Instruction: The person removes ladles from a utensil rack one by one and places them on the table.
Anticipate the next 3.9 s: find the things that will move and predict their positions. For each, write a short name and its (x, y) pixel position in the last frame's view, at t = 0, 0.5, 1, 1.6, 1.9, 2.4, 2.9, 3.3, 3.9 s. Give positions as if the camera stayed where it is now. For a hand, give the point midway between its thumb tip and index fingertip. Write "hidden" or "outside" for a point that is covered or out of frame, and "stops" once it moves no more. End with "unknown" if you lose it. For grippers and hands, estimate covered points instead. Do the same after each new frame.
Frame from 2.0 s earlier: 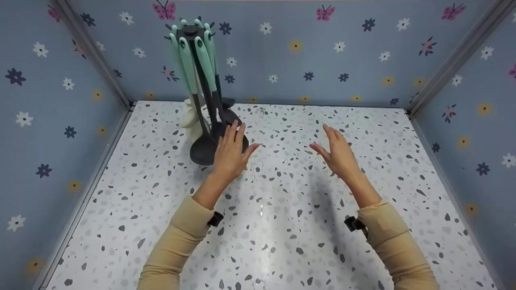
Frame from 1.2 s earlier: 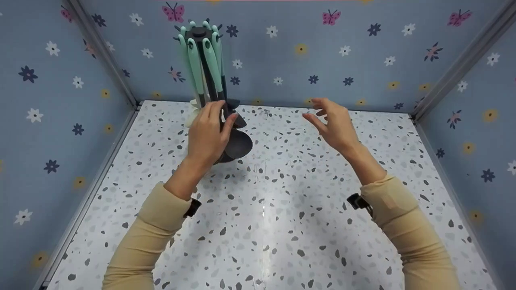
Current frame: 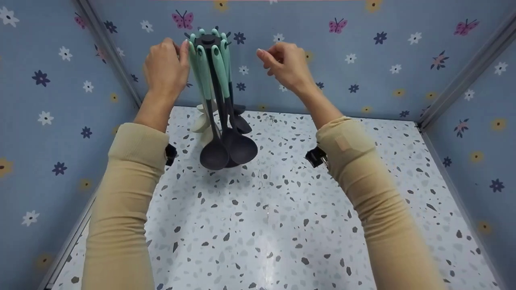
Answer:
black utensil rack with hanging ladles: (220, 103) (220, 103) (220, 103) (221, 103) (222, 104) (225, 104) (229, 105) (239, 106) (258, 110)
black ladle with mint handle: (228, 106) (228, 106) (228, 106) (230, 105) (232, 106) (235, 107) (243, 108) (254, 108) (270, 113)
black ladle with mint handle: (210, 109) (210, 109) (210, 109) (208, 103) (211, 105) (214, 106) (221, 107) (233, 108) (250, 113)
left hand: (179, 45) (171, 44) (179, 40) (182, 40) (184, 41) (191, 42) (200, 43) (210, 45) (232, 48)
right hand: (254, 54) (232, 43) (222, 42) (224, 43) (226, 44) (234, 48) (244, 50) (255, 52) (276, 54)

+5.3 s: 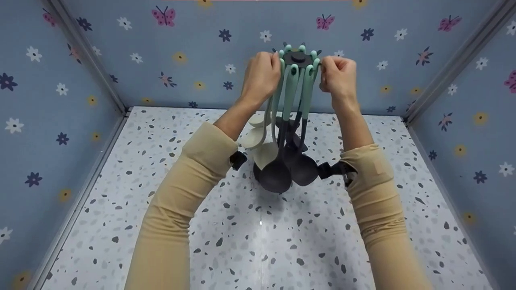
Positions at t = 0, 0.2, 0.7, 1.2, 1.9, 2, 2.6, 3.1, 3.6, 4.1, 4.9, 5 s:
black ladle with mint handle: (305, 123) (309, 124) (309, 125) (309, 127) (309, 127) (309, 127) (309, 127) (309, 127) (310, 129) (312, 129) (333, 138) (333, 141)
left hand: (269, 60) (274, 62) (276, 63) (277, 64) (285, 63) stops
right hand: (317, 66) (321, 67) (322, 66) (320, 67) (322, 89) (321, 96) (308, 127) (300, 142) (299, 144) (302, 145) (318, 156) (319, 159)

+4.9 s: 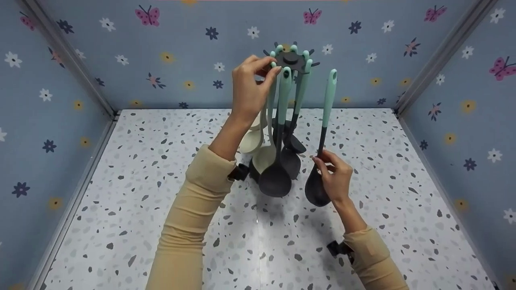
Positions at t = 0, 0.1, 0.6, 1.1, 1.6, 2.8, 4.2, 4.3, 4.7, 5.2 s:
black ladle with mint handle: (324, 132) (324, 135) (322, 153) (316, 163) (313, 170) (312, 174) (313, 205) stops
right hand: (310, 151) (312, 154) (312, 164) (310, 173) (308, 178) (307, 179) (291, 139) (289, 137) (283, 134) (284, 134)

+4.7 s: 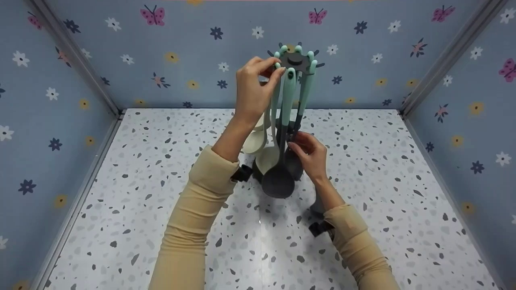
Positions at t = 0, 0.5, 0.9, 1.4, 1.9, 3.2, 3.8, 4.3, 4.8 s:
black ladle with mint handle: (298, 120) (299, 120) (300, 120) (304, 120) (316, 122) (346, 141) (345, 157) (342, 166) (340, 172)
right hand: (287, 135) (288, 135) (290, 136) (292, 135) (301, 135) (336, 150) (339, 165) (338, 174) (334, 178)

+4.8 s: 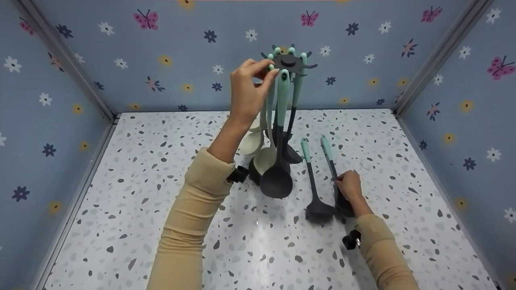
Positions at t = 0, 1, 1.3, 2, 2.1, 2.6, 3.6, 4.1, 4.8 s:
right hand: (330, 177) (330, 179) (327, 173) (307, 154) (304, 153) (285, 150) (273, 150) (271, 150) (275, 153)

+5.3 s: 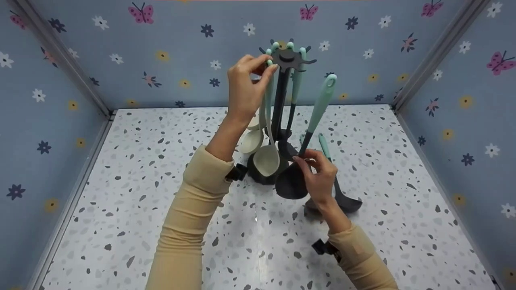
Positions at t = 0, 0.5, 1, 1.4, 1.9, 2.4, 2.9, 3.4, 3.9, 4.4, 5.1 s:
black ladle with mint handle: (309, 136) (334, 133) (355, 125) (360, 131) (363, 144) (360, 155) (357, 162) (355, 167) stops
right hand: (292, 152) (320, 148) (343, 141) (353, 144) (358, 155) (357, 165) (356, 170) (354, 175) (354, 176) (353, 177) (343, 162)

